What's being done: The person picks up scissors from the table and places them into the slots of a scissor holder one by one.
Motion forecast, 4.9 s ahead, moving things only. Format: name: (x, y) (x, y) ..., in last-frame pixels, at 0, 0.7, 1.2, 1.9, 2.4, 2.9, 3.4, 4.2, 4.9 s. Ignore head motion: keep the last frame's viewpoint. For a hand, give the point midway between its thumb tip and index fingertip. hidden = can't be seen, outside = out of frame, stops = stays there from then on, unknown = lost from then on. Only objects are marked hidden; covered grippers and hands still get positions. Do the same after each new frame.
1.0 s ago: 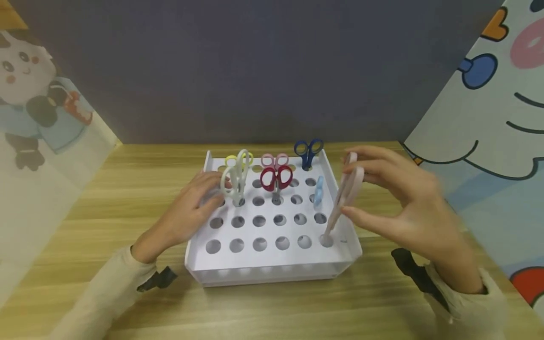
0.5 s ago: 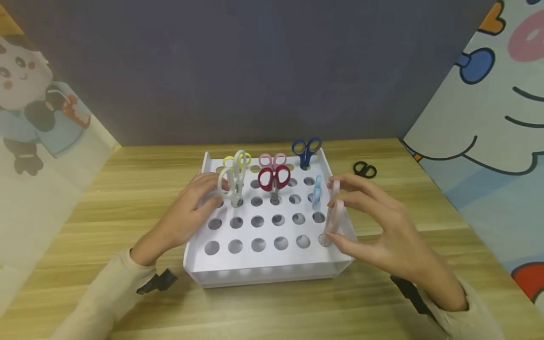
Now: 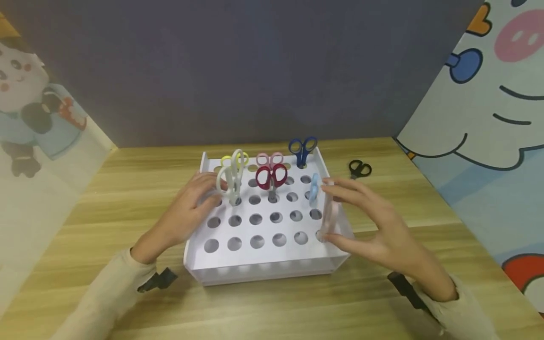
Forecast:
black-handled scissors: (357, 173) (357, 173) (357, 173) (352, 180) (354, 186) (357, 186) (359, 183) (362, 175) (357, 162)
right hand: (329, 213) (357, 122) (361, 132) (354, 173) (357, 179) (358, 182) (355, 175) (357, 161) (358, 150)

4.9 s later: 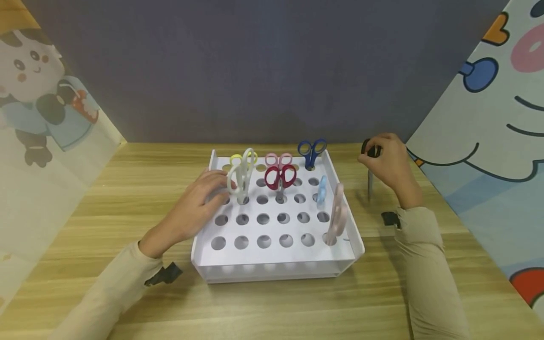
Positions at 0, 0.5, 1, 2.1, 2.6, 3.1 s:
black-handled scissors: (371, 166) (369, 158) (368, 147) (374, 123) hidden hidden
right hand: (368, 155) (369, 147) (369, 141) (379, 128) unknown

